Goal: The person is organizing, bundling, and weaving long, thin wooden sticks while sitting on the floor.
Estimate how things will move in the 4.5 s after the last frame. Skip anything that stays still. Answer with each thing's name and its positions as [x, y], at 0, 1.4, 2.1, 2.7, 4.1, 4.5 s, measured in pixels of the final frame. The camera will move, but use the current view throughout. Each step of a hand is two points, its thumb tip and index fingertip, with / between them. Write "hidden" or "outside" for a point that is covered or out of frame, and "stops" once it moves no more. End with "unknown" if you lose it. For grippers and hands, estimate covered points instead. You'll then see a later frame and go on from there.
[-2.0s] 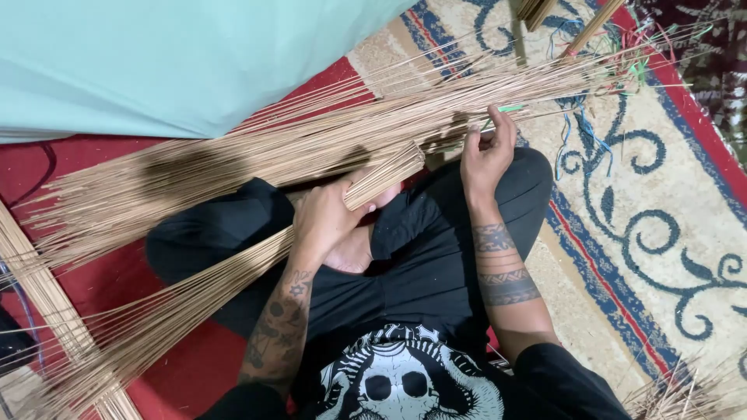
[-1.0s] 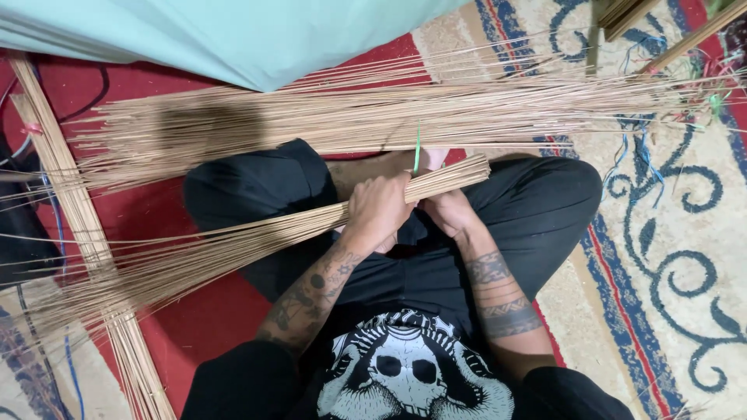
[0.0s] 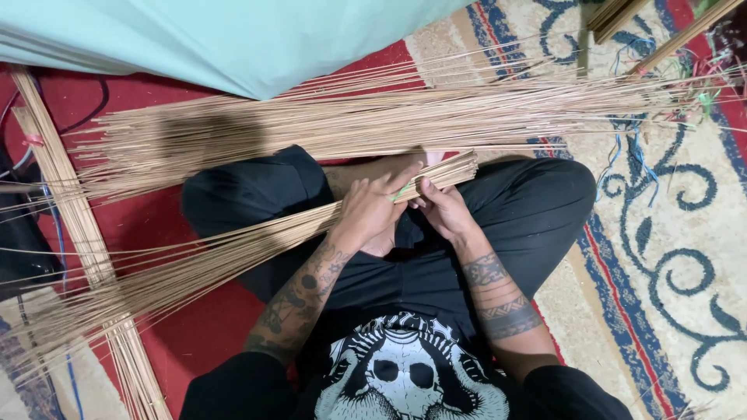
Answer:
bundle of thin wooden sticks: [271, 238] [261, 251] [271, 235] [264, 238] [294, 244] [294, 241]
green plastic string: [403, 189] [430, 195] [416, 173] [406, 173] [458, 204] [483, 193]
left hand: [403, 200]/[415, 169] [399, 223]/[407, 200] [407, 193]/[399, 163] [394, 186]/[403, 157] [455, 196]/[453, 200] [448, 190]/[455, 186]
right hand: [424, 179]/[421, 179] [444, 172]/[446, 167] [421, 177]/[418, 183] [416, 202]/[401, 202] [492, 189]/[473, 192] [506, 188]/[493, 195]

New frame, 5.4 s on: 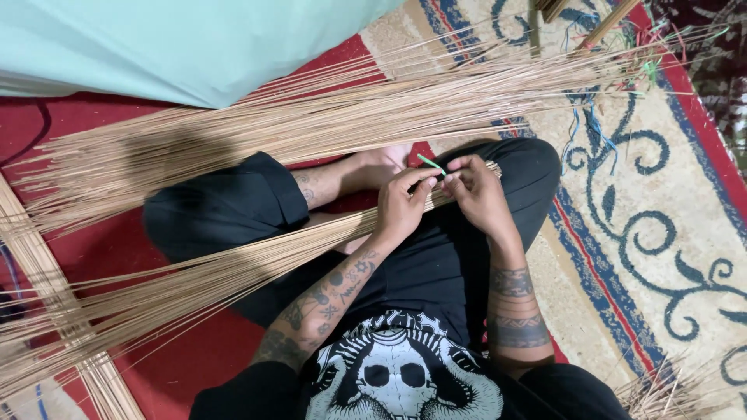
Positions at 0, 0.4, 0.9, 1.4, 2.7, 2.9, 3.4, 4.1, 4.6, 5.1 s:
bundle of thin wooden sticks: [268, 258] [266, 259] [265, 254] [258, 264] [464, 256] [472, 255] [465, 251] [457, 211] [440, 202] [452, 184]
green plastic string: [435, 167] [442, 177] [436, 181] [430, 184] hidden hidden hidden [457, 180] [466, 164] [464, 163]
left hand: [436, 181]/[444, 171] [442, 177]/[454, 163] [428, 189]/[430, 186] [436, 196]/[432, 191] [472, 230]/[476, 229] [477, 230]/[481, 232] [462, 227]/[466, 226] [449, 184]/[449, 180] [443, 159]/[442, 158] [440, 160]/[433, 139]
right hand: [449, 179]/[451, 166] [441, 192]/[440, 188] [440, 182]/[437, 181] [441, 187]/[443, 178] [498, 240]/[491, 227] [507, 244]/[500, 229] [497, 236]/[492, 233] [477, 189]/[473, 188] [492, 175]/[493, 172] [486, 179]/[494, 159]

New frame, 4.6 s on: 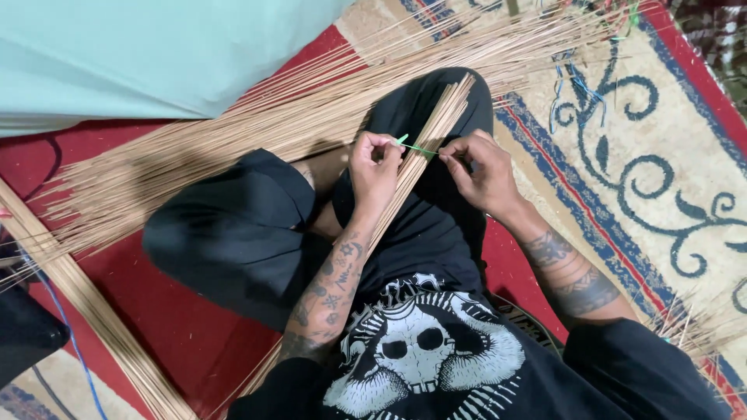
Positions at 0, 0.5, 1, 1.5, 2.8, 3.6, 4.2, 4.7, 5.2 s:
bundle of thin wooden sticks: [397, 192] [402, 172] [422, 158] [348, 253] [292, 284] [270, 296] [251, 284] [245, 289] [245, 288]
green plastic string: [417, 148] [414, 147] [421, 158] [428, 184] [421, 202] [411, 197] [394, 193] [409, 197] [405, 206]
left hand: [394, 146]/[392, 146] [386, 148]/[373, 129] [424, 168]/[423, 171] [427, 193]/[423, 197] [419, 219]/[415, 219] [410, 215]/[414, 213] [388, 210]/[393, 205] [410, 220]/[417, 217] [413, 218]/[410, 220]
right hand: [444, 156]/[443, 152] [440, 160]/[444, 139] [438, 146]/[410, 133] [436, 173]/[432, 168] [518, 143]/[454, 119] [432, 150]/[422, 141] [407, 146]/[393, 143] [415, 186]/[420, 185] [389, 159]/[387, 170]

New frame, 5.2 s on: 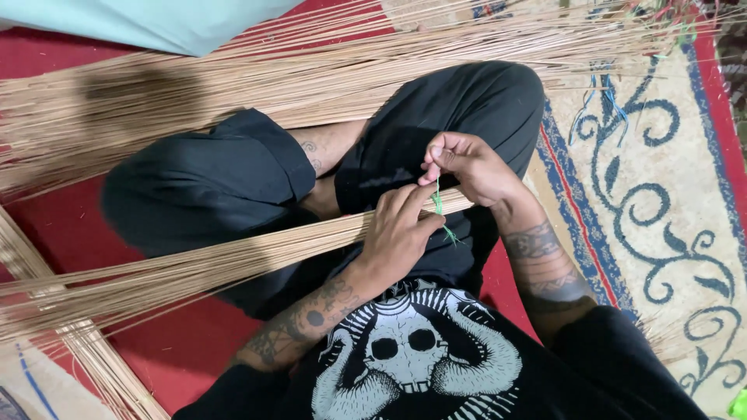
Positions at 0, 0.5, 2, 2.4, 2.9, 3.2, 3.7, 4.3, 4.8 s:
bundle of thin wooden sticks: [251, 259] [247, 258] [165, 193] [206, 193] [285, 150] [244, 112] [242, 122] [230, 120] [239, 122]
green plastic string: [438, 203] [443, 205] hidden hidden hidden hidden [425, 157] stops
left hand: [443, 218]/[439, 219] [443, 221]/[448, 223] [418, 156]/[418, 144] [467, 154]/[469, 151] [583, 168]/[586, 170] [513, 151]/[518, 138] [416, 141]/[423, 139] [416, 173]/[422, 172] [401, 159]/[407, 159]
right hand: [431, 150]/[426, 161] [431, 133]/[429, 143] [420, 143]/[459, 162] [474, 138]/[494, 156] [586, 175]/[581, 162] [503, 141]/[525, 165] [446, 151]/[439, 149] [432, 122]/[436, 133] [429, 139]/[437, 141]

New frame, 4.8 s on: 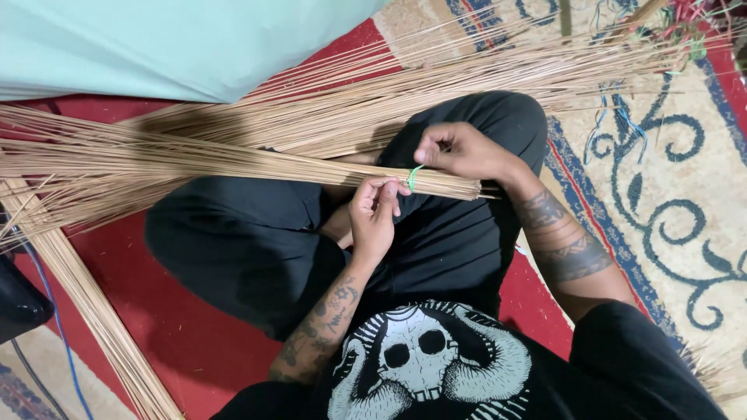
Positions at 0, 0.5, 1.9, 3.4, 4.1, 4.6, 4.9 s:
bundle of thin wooden sticks: [245, 162] [265, 164] [237, 174] [233, 158] [224, 171] [217, 169] [217, 172]
green plastic string: [412, 178] [413, 175] [413, 190] [411, 185] [397, 189] stops
left hand: [393, 182]/[399, 182] [418, 194]/[409, 155] [392, 184]/[393, 175] [410, 198]/[408, 202] [395, 201]/[390, 202] [389, 202]/[386, 203] [386, 198]/[385, 203]
right hand: [418, 162]/[426, 163] [586, 176]/[520, 139] [410, 175]/[408, 177] [417, 141]/[419, 155] [426, 194]/[420, 194] [397, 192]/[392, 187] [396, 183]/[397, 178]

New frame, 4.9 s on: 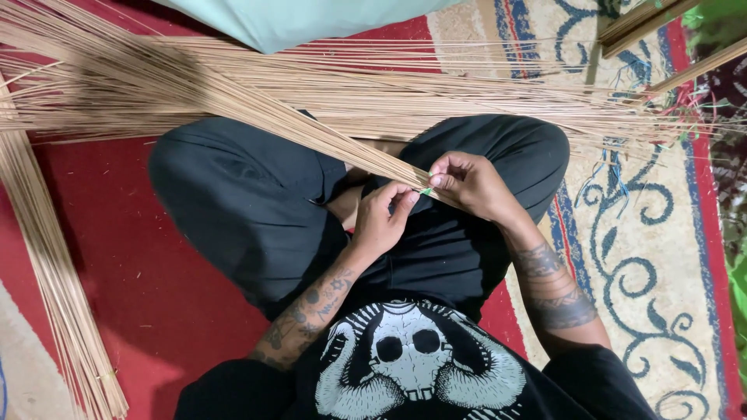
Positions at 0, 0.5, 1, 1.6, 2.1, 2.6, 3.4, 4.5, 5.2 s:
bundle of thin wooden sticks: [254, 112] [259, 108] [263, 108] [266, 108] [268, 109] [265, 110] [267, 111] [179, 103] [186, 106]
green plastic string: [426, 190] hidden hidden [447, 177] [439, 183] [437, 182] [437, 182] [466, 176] [503, 210]
left hand: [419, 193]/[415, 197] [435, 175]/[425, 179] [434, 183]/[432, 178] [432, 186]/[431, 173] [434, 177]/[431, 172] [434, 178]/[430, 174] [424, 184]/[417, 188] [346, 125]/[327, 121] [391, 151]/[377, 143]
right hand: [429, 181]/[430, 177] [428, 190]/[431, 182] [438, 181]/[437, 175] [438, 189]/[438, 177] [443, 177]/[441, 170] [440, 175]/[442, 169] [458, 183]/[467, 167] [390, 192]/[395, 168] [403, 191]/[406, 166]

